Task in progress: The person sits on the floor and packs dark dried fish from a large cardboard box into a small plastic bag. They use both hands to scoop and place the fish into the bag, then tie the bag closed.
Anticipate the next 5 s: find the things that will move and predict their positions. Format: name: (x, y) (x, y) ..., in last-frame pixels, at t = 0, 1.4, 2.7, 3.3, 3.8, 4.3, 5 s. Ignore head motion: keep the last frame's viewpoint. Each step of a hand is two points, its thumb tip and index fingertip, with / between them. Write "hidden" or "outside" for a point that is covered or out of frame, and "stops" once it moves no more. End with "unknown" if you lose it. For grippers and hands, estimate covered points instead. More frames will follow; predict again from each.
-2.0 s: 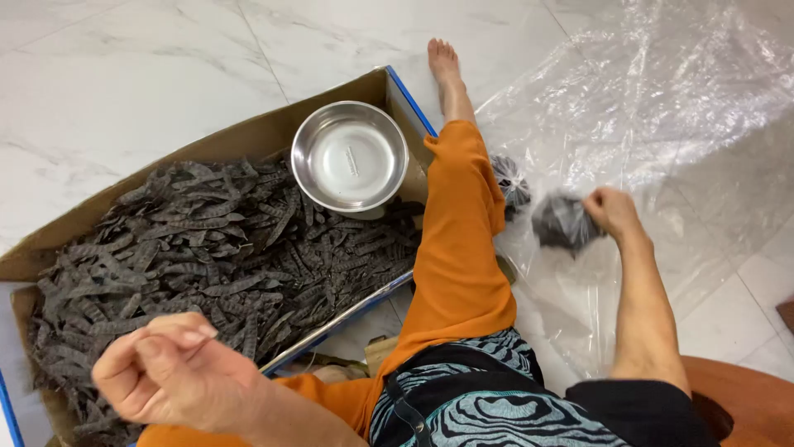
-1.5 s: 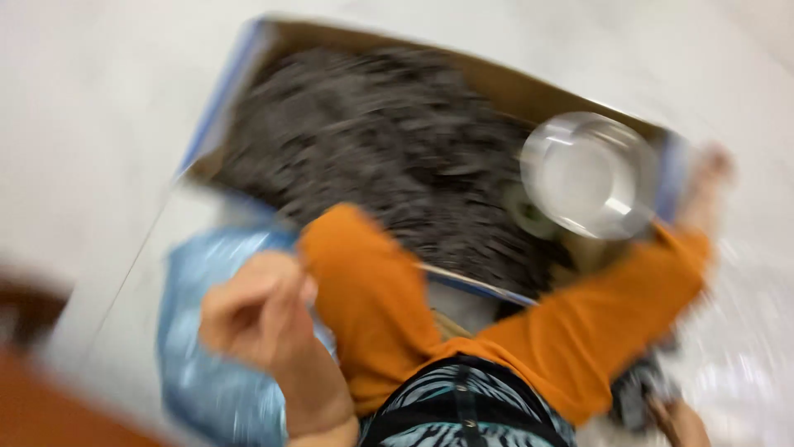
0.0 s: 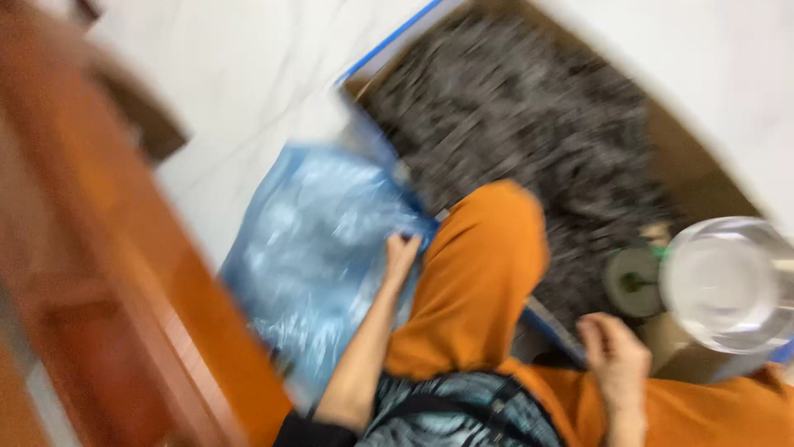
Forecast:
small clear plastic bag: hidden (693, 193) (586, 184) (607, 223) (646, 204) (559, 226) (577, 210)
left hand: (418, 232)/(417, 230) (749, 163)/(767, 60) (624, 186)/(624, 185) (630, 189)/(628, 188) (614, 149)/(622, 162) (557, 192)/(564, 180) (537, 188)/(559, 174)
right hand: (584, 325)/(588, 319) (698, 217)/(729, 197) (538, 325)/(555, 304) (527, 325)/(530, 331) (620, 247)/(629, 248) (547, 272)/(579, 206) (591, 130)/(624, 112)

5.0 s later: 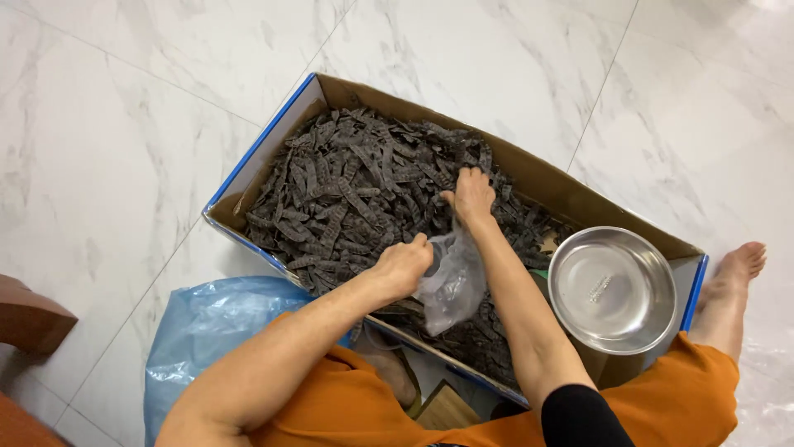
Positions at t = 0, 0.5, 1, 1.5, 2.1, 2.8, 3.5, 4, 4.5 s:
small clear plastic bag: (449, 281) (393, 251) (385, 257) (401, 227) (400, 237) (401, 226) (387, 220) (378, 222) (384, 228)
handful of dark dried fish: hidden hidden hidden (455, 163) (427, 186) (459, 174) (386, 222) hidden hidden
left hand: (409, 273)/(422, 255) (354, 240)/(369, 212) (350, 244)/(365, 216) (366, 234)/(374, 180) (380, 232)/(381, 180) (357, 225)/(369, 187) (350, 222)/(353, 189) (340, 209)/(343, 207) (338, 212)/(354, 193)
right hand: (444, 196)/(462, 174) (453, 179)/(458, 164) (402, 204)/(413, 186) (447, 156)/(454, 157) (416, 179)/(413, 175) (431, 163)/(434, 162) (381, 231)/(385, 213) (395, 239)/(407, 230) (461, 263)/(479, 253)

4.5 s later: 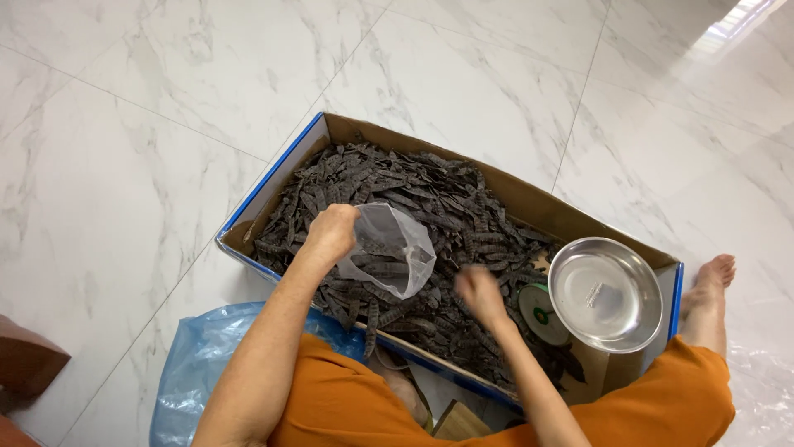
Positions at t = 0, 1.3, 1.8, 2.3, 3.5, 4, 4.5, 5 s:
small clear plastic bag: (387, 250) (412, 222) (406, 223) (407, 227) (406, 226) (405, 227) (404, 219) (405, 229)
left hand: (344, 235)/(358, 217) (392, 219)/(382, 191) (380, 216)/(367, 189) stops
right hand: (457, 285)/(473, 275) (435, 364)/(450, 335) (452, 368)/(455, 351) (470, 356)/(475, 347) (461, 351)/(457, 345) (454, 349)/(454, 347) (463, 336)/(468, 318) (448, 327)/(455, 308)

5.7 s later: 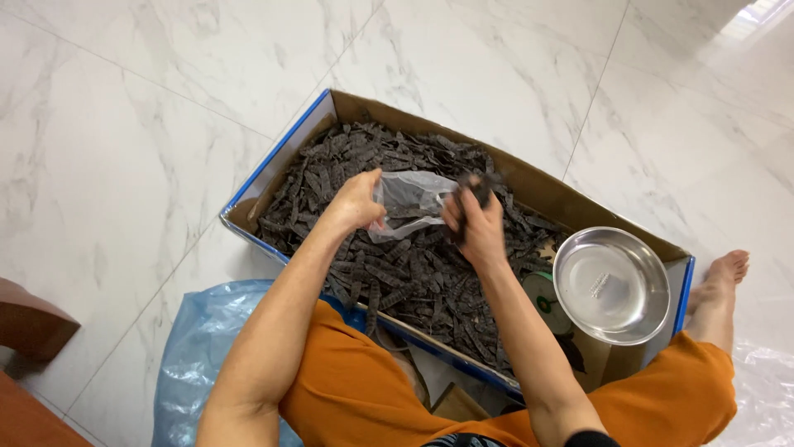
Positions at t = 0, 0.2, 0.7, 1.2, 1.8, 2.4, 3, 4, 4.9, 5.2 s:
small clear plastic bag: (409, 205) (407, 213) (397, 214) (395, 216) (398, 216) (398, 217) (396, 218) (395, 215) (388, 221) (381, 218)
handful of dark dried fish: (471, 199) (420, 170) (388, 218) hidden hidden hidden hidden hidden hidden hidden
handful of dark dried fish: hidden hidden hidden hidden hidden hidden hidden (481, 225) (401, 214) hidden
left hand: (380, 217)/(376, 167) (377, 227)/(387, 197) (359, 223)/(361, 180) (359, 212)/(358, 175) (358, 213)/(357, 176) (359, 213)/(358, 176) (361, 213)/(360, 175) (364, 218)/(369, 178) (349, 222)/(355, 180) (326, 197)/(324, 192)
right hand: (465, 190)/(468, 193) (406, 174)/(405, 169) (387, 236)/(388, 207) (467, 320)/(476, 291) (488, 333)/(488, 327) (459, 342)/(463, 328) (456, 340)/(464, 327) (473, 229)/(465, 231) (407, 237)/(401, 206) (411, 223)/(436, 224)

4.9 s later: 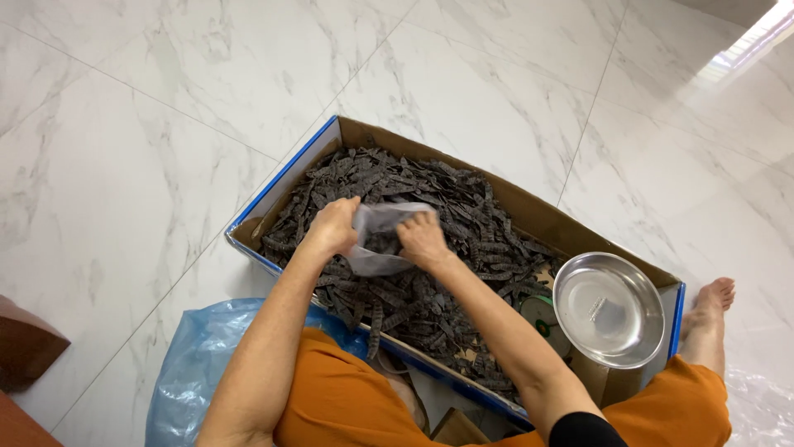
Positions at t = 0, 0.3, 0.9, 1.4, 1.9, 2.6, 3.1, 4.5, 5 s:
small clear plastic bag: (387, 238) (380, 235) (402, 214) (461, 274) (479, 288) (513, 268) (388, 222) (397, 218) (401, 236)
handful of dark dried fish: hidden hidden hidden hidden hidden hidden hidden (447, 270) (402, 302)
left hand: (348, 238)/(356, 197) (327, 213)/(325, 208) (362, 183)/(370, 188) (432, 241)/(430, 217) (442, 267)/(440, 251) (470, 260)/(466, 232) (344, 212)/(342, 197) (368, 207)/(355, 192) (369, 211)/(362, 195)
right hand: (405, 254)/(400, 224) (410, 240)/(434, 242) (440, 226)/(448, 222) (498, 299)/(502, 292) (511, 322)/(515, 317) (496, 332)/(501, 302) (403, 295)/(427, 256) (429, 262)/(426, 263) (393, 315)/(400, 287)

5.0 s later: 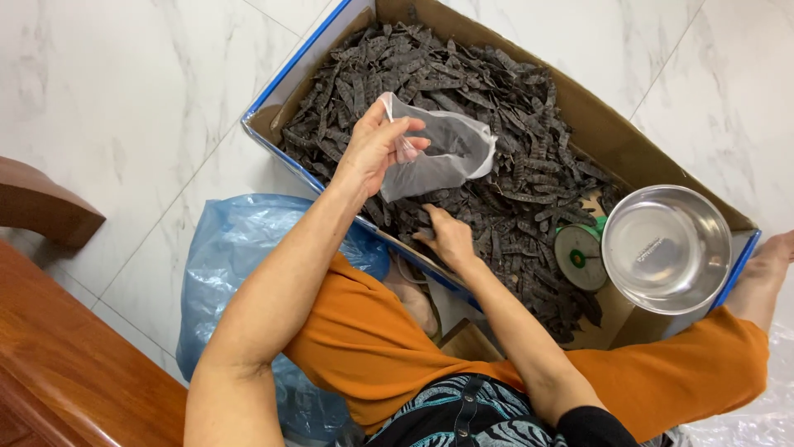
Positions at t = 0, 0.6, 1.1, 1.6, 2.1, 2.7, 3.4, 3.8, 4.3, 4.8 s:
small clear plastic bag: (437, 151) (431, 147) (424, 155) (419, 155) (437, 156) (435, 155) (426, 158) (424, 160) (434, 166) (431, 166)
handful of dark dried fish: (428, 223) (493, 211) (436, 119) (427, 140) hidden hidden hidden hidden hidden hidden
handful of dark dried fish: hidden hidden hidden hidden hidden (465, 228) (479, 133) (443, 151) hidden hidden
left hand: (403, 118)/(394, 96) (399, 131)/(389, 104) (398, 145)/(388, 110) (396, 141)/(395, 110) (406, 136)/(396, 100) (402, 136)/(394, 102) (400, 142)/(396, 108) (402, 145)/(400, 112) (404, 144)/(399, 108) (397, 146)/(387, 109)
right hand: (416, 235)/(427, 207) (479, 223)/(482, 213) (427, 127)/(426, 111) (440, 156)/(436, 123) (427, 252)/(433, 210) (456, 250)/(461, 236) (465, 152)/(473, 135) (441, 171)/(446, 138) (494, 217)/(503, 211) (471, 235)/(482, 223)

